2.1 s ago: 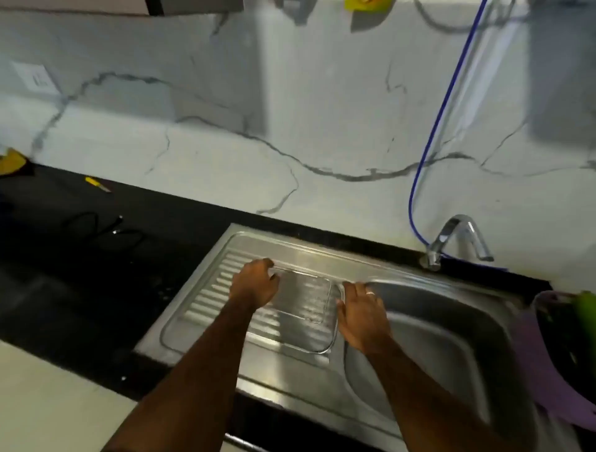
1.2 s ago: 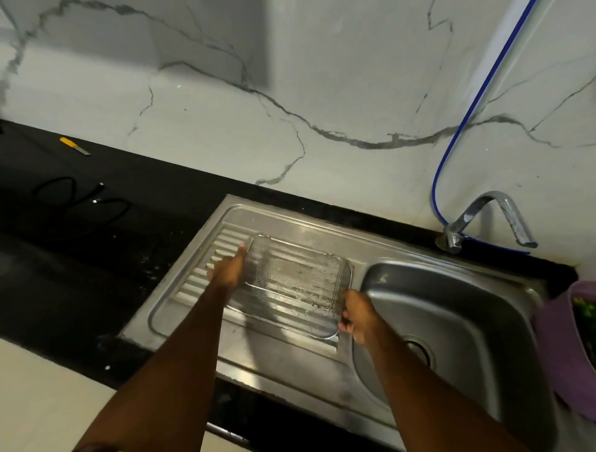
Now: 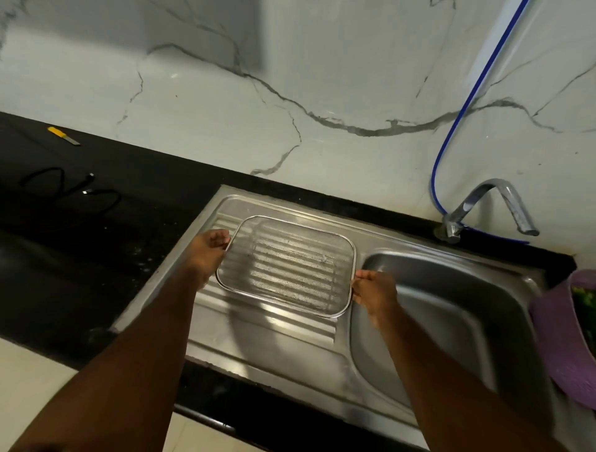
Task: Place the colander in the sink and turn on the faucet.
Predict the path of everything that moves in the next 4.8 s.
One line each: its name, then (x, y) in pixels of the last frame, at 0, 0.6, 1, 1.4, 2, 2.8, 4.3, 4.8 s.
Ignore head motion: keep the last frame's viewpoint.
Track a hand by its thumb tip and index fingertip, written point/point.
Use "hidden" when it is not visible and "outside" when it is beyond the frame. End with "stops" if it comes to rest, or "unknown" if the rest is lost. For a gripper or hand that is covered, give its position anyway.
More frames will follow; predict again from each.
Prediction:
purple plastic vegetable basket: (570, 340) (570, 340) (570, 340) (570, 340) (559, 340) (503, 321) (409, 299) (414, 303)
green bottle gourd: outside outside outside outside outside (569, 314) (424, 296) (429, 300)
left hand: (224, 258)/(229, 238) (276, 241)/(271, 226) (401, 249)/(403, 246) (526, 289)/(517, 291) outside/(559, 279) (517, 252)/(514, 277) (390, 295)/(377, 288) (404, 277)/(395, 276)
right hand: (351, 285)/(349, 280) (362, 284)/(363, 283) (454, 296)/(452, 296) (595, 379)/(591, 376) outside outside (478, 325)/(481, 325) (472, 305)/(473, 310)

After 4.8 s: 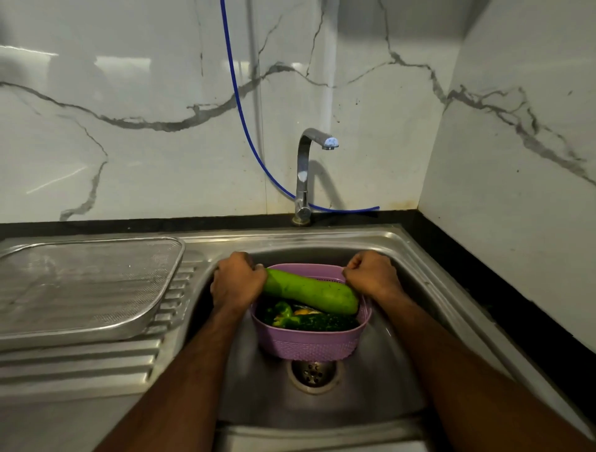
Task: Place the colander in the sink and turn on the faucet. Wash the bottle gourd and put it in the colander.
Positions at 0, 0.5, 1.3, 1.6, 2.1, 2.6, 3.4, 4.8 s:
green bottle gourd: (309, 291) (309, 292) (309, 292) (309, 292) (309, 292) (309, 292) (304, 290) (298, 249)
left hand: (260, 264)/(252, 269) (294, 231)/(293, 233) (309, 192)/(306, 193) (306, 192)/(302, 191) (305, 193)/(300, 193) (306, 210)/(295, 202) (278, 293)/(265, 266) (311, 250)/(290, 238)
right hand: (345, 271)/(348, 276) (339, 271)/(341, 276) (342, 269)/(341, 276) (343, 268)/(338, 275) (342, 268)/(337, 277) (339, 269)/(335, 277) (328, 286)/(321, 277) (318, 205)/(323, 206)

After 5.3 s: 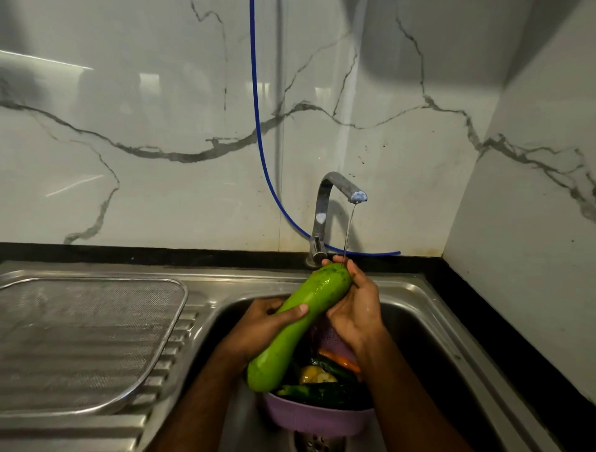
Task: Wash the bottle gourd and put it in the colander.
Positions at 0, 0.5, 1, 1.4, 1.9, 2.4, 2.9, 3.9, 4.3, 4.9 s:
green bottle gourd: (296, 322) (301, 310) (307, 309) (320, 322) (317, 315) (308, 327) (302, 324) (294, 316) (298, 304) (323, 308)
left hand: (310, 309)/(306, 314) (319, 315)/(298, 294) (327, 312)/(308, 297) (326, 298)/(332, 312) (319, 296)/(313, 305) (321, 304)/(321, 318) (324, 319)/(311, 309) (311, 321)/(304, 300) (310, 320)/(294, 277) (327, 299)/(300, 284)
right hand: (346, 263)/(333, 262) (347, 262)/(329, 269) (333, 267)/(346, 267) (344, 267)/(319, 272) (323, 269)/(321, 277) (341, 256)/(328, 265) (347, 270)/(338, 264) (344, 265)/(330, 265) (346, 262)/(330, 278) (311, 279)/(302, 283)

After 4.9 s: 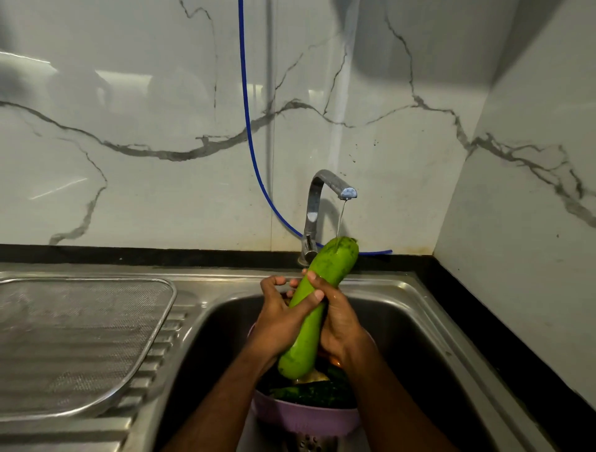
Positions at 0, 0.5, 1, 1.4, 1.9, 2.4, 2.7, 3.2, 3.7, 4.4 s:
green bottle gourd: (314, 306) (309, 313) (295, 307) (288, 324) (286, 329) (295, 321) (299, 317) (303, 315) (317, 299) (309, 299)
left hand: (318, 296)/(291, 282) (308, 288)/(304, 293) (311, 318)/(294, 283) (302, 318)/(300, 316) (304, 321)/(303, 310) (302, 291)/(321, 326) (303, 288)/(330, 328) (307, 285)/(326, 305) (331, 307)/(311, 285) (318, 331)/(303, 288)
right hand: (301, 277)/(292, 281) (313, 264)/(310, 269) (331, 260)/(327, 263) (337, 263)/(323, 257) (331, 257)/(320, 265) (301, 269)/(317, 260) (334, 256)/(308, 273) (297, 282)/(332, 257) (316, 267)/(336, 277) (350, 250)/(332, 260)

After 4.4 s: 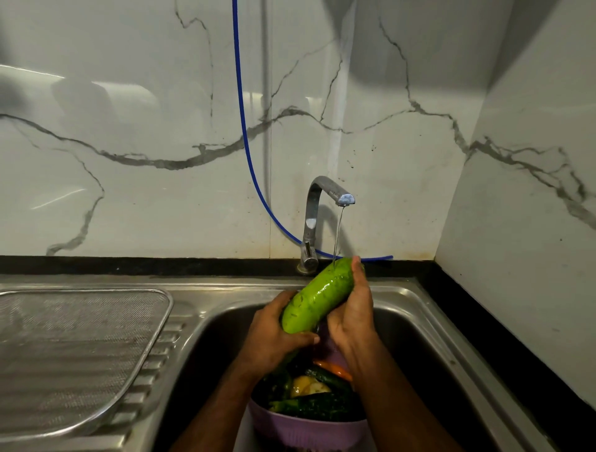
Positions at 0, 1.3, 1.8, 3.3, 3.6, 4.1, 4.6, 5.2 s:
green bottle gourd: (309, 308) (311, 301) (288, 281) (311, 299) (327, 307) (317, 297) (316, 298) (297, 308)
left hand: (319, 341)/(302, 297) (326, 330)/(311, 290) (303, 289)/(293, 276) (300, 328)/(270, 293) (288, 288)/(289, 302) (306, 350)/(286, 302) (306, 342)/(283, 300) (301, 329)/(286, 302)
right hand: (350, 257)/(332, 267) (355, 256)/(315, 264) (319, 276)/(308, 292) (320, 274)/(370, 279) (343, 275)/(373, 283) (298, 285)/(357, 278) (365, 270)/(344, 279) (310, 283)/(310, 276)

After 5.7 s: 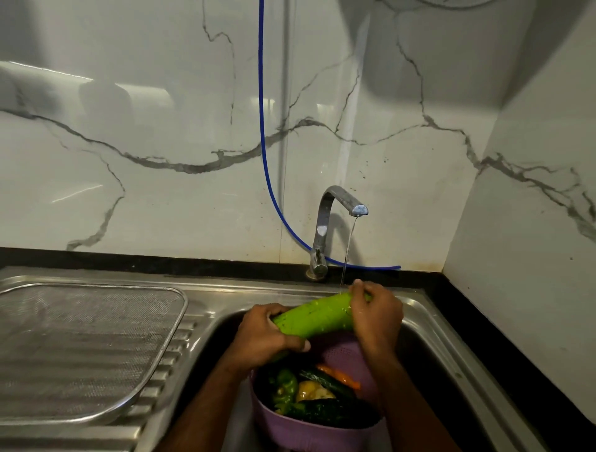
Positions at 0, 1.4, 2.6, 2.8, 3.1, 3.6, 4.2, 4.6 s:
green bottle gourd: (319, 317) (324, 305) (322, 315) (324, 318) (311, 324) (340, 307) (366, 292) (334, 292)
left hand: (312, 348)/(299, 322) (325, 362)/(310, 327) (315, 362)/(304, 310) (320, 363)/(302, 319) (324, 322)/(323, 345) (324, 309)/(326, 322) (318, 304)/(323, 309) (282, 306)/(307, 350)
right hand: (358, 280)/(352, 287) (295, 308)/(348, 280) (350, 271)/(335, 278) (358, 276)/(333, 283) (347, 267)/(310, 277) (350, 275)/(357, 275) (371, 274)/(371, 279) (323, 287)/(337, 274)

